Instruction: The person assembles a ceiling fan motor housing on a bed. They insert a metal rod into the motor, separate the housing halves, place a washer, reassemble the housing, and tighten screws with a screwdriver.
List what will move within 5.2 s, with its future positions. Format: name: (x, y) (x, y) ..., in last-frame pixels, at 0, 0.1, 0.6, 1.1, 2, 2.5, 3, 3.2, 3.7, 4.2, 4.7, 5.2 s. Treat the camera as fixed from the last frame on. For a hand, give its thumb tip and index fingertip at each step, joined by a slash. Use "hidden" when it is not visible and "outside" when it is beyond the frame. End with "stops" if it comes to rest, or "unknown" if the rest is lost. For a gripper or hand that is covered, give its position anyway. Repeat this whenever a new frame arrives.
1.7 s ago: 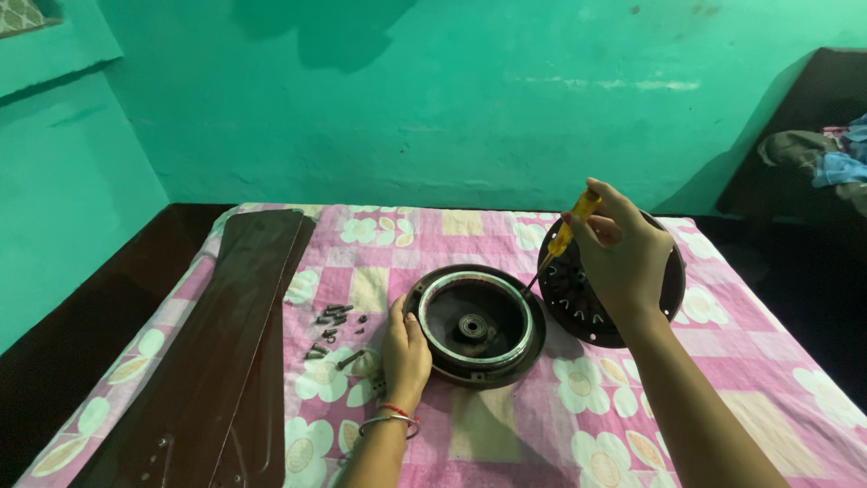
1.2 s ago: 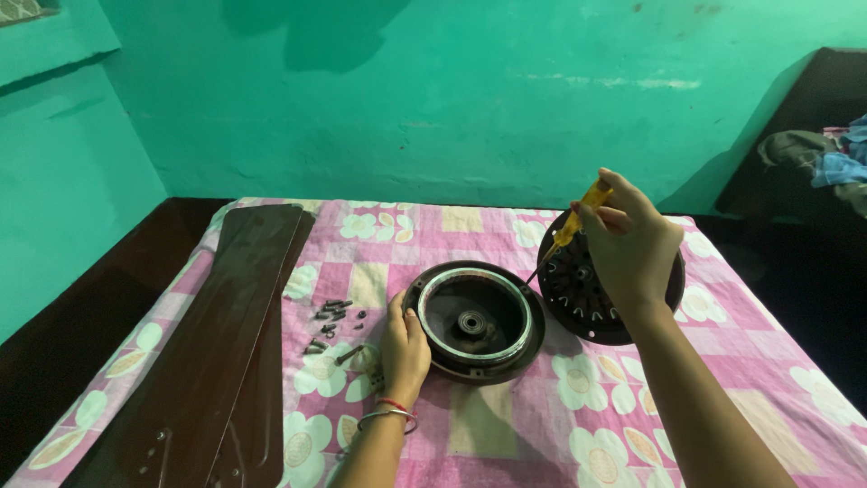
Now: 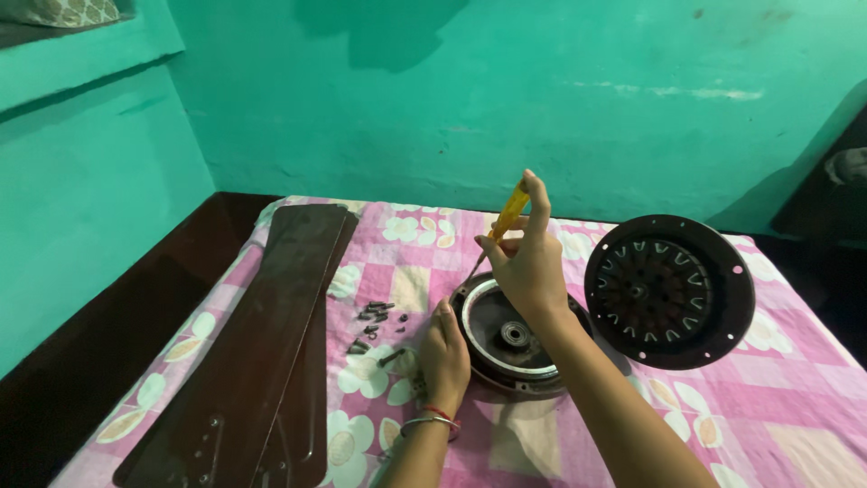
yellow-handled screwdriver: (497, 230) (495, 231) (477, 237) (575, 312) (560, 325) (594, 450) (671, 433) stops
fan motor housing half with metal rod: (668, 291) (668, 291) (668, 291) (668, 291) (668, 291) (668, 291) (668, 291) (668, 291) (695, 287) (690, 309) (594, 311) (539, 319)
left hand: (445, 306)/(447, 297) (445, 306)/(447, 297) (446, 307)/(447, 298) (447, 309)/(450, 298) (450, 309)/(448, 299) (452, 308)/(450, 298) (515, 320)/(490, 281) (583, 342)/(554, 286) (722, 327)/(663, 223) (757, 306)/(723, 239) (572, 369)/(541, 262) (531, 391)/(461, 280)
right hand: (481, 240)/(537, 175) (480, 242)/(528, 177) (469, 251)/(499, 176) (563, 324)/(632, 236) (533, 338)/(593, 253) (607, 449)/(571, 429) (720, 441)/(677, 405) (736, 355)/(714, 354) (745, 270)/(681, 257) (738, 276)/(680, 270) (653, 218)/(638, 260) (533, 238)/(538, 278)

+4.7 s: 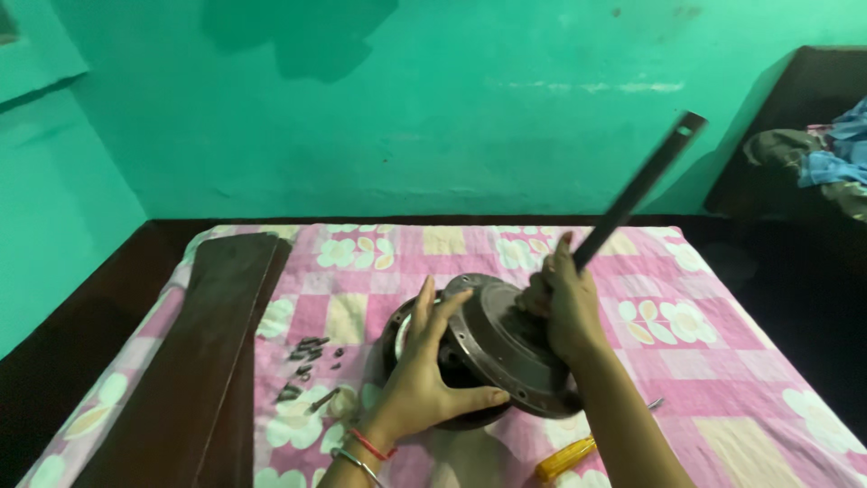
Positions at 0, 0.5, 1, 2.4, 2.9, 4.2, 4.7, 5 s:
fan motor housing half with metal rod: (515, 342) (464, 353) (465, 354) (461, 359) (466, 354) (468, 351) stops
left hand: (500, 402)/(463, 292) (465, 428)/(387, 316) (460, 431)/(387, 325) (465, 437)/(390, 332) (470, 436)/(391, 330) (393, 351)/(389, 368) (395, 336)/(397, 371) (401, 339)/(399, 376)
right hand: (567, 237)/(558, 280) (455, 266)/(465, 307) (451, 272)/(465, 311) (446, 307)/(451, 313) (494, 438)/(539, 319) (540, 352)/(530, 367) (538, 351)/(530, 359) (547, 346)/(538, 353)

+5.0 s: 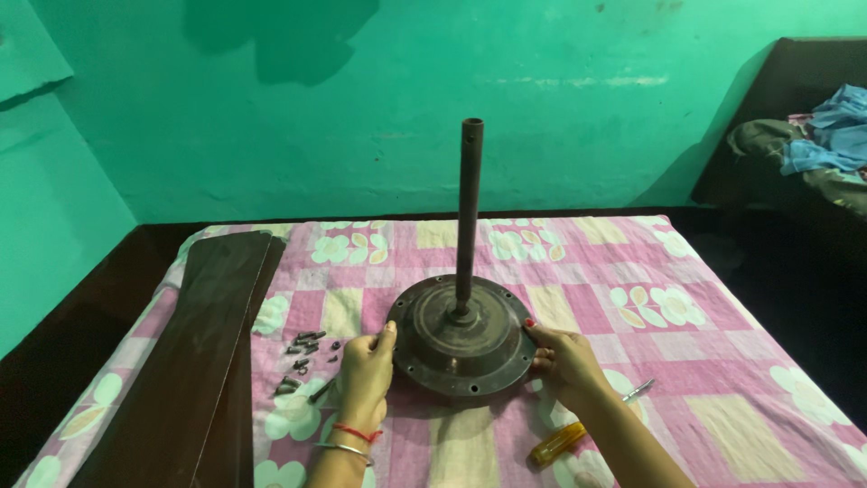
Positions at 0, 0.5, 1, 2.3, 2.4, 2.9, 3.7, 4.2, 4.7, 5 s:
left hand: (391, 325)/(390, 360) (404, 317)/(405, 350) (290, 341)/(285, 338) (409, 341)/(403, 344) (440, 353)/(435, 355) (477, 372)/(473, 367) (474, 394)/(482, 380) (476, 394)/(481, 377) (399, 338)/(400, 325) (279, 362)/(272, 366)
right hand: (533, 326)/(525, 334) (541, 320)/(530, 331) (477, 350)/(479, 324) (481, 347)/(474, 333) (495, 351)/(489, 335) (514, 356)/(500, 332) (514, 364)/(499, 330) (513, 365)/(498, 331) (512, 364)/(496, 333) (505, 352)/(493, 328)

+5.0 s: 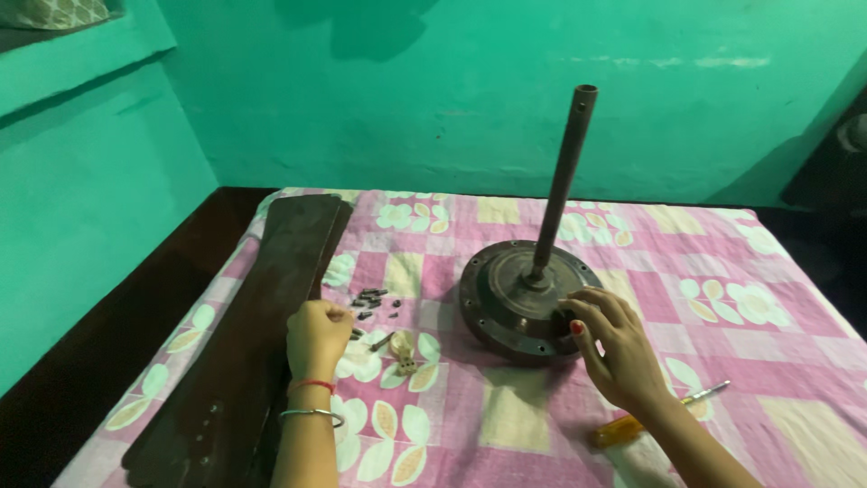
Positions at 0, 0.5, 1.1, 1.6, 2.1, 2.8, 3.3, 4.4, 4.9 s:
small dark screw: hidden hidden hidden hidden (443, 280) (554, 344) (559, 338) (561, 340) (549, 340)
left hand: (352, 311)/(344, 314) (361, 313)/(353, 317) (364, 304)/(357, 301) (369, 305)/(364, 303) (440, 285)/(437, 279) (550, 338)/(550, 327) (554, 342)/(556, 330) (553, 346)/(552, 334) (538, 335)/(543, 326)
right hand: (575, 324)/(565, 300) (444, 335)/(438, 314) (504, 313)/(497, 292) (494, 316)/(481, 293) (568, 324)/(557, 299) (573, 328)/(560, 298) (574, 329)/(561, 297) (575, 336)/(567, 298) (643, 453)/(613, 424)

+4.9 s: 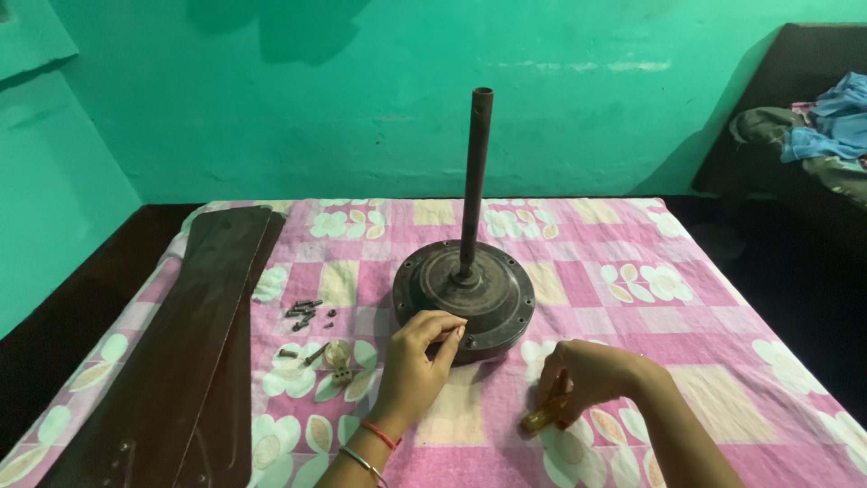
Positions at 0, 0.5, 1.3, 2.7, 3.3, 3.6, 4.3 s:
yellow-handled screwdriver: (558, 408) (491, 301) (456, 248) (465, 255) stops
left hand: (458, 331)/(462, 322) (500, 337)/(489, 287) (465, 259)/(447, 217) (465, 270)/(455, 216) (479, 253)/(449, 180) (488, 258)/(467, 187) (494, 246)/(470, 177)
right hand: (564, 430)/(539, 407) (503, 303)/(496, 282) (475, 347)/(469, 331) stops

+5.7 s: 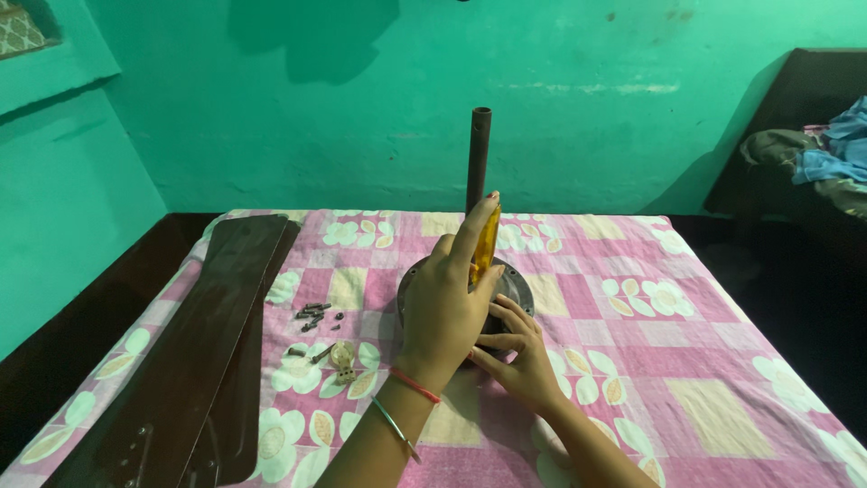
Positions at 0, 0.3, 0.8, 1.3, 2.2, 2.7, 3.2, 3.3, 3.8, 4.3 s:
left hand: (502, 271)/(487, 199) (502, 267)/(486, 195) (499, 263)/(479, 196) (494, 257)/(475, 190) (493, 258)/(474, 196) (491, 255)/(475, 191) (491, 258)/(473, 193) (492, 254)/(476, 188) (489, 253)/(469, 191) (485, 248)/(471, 189)

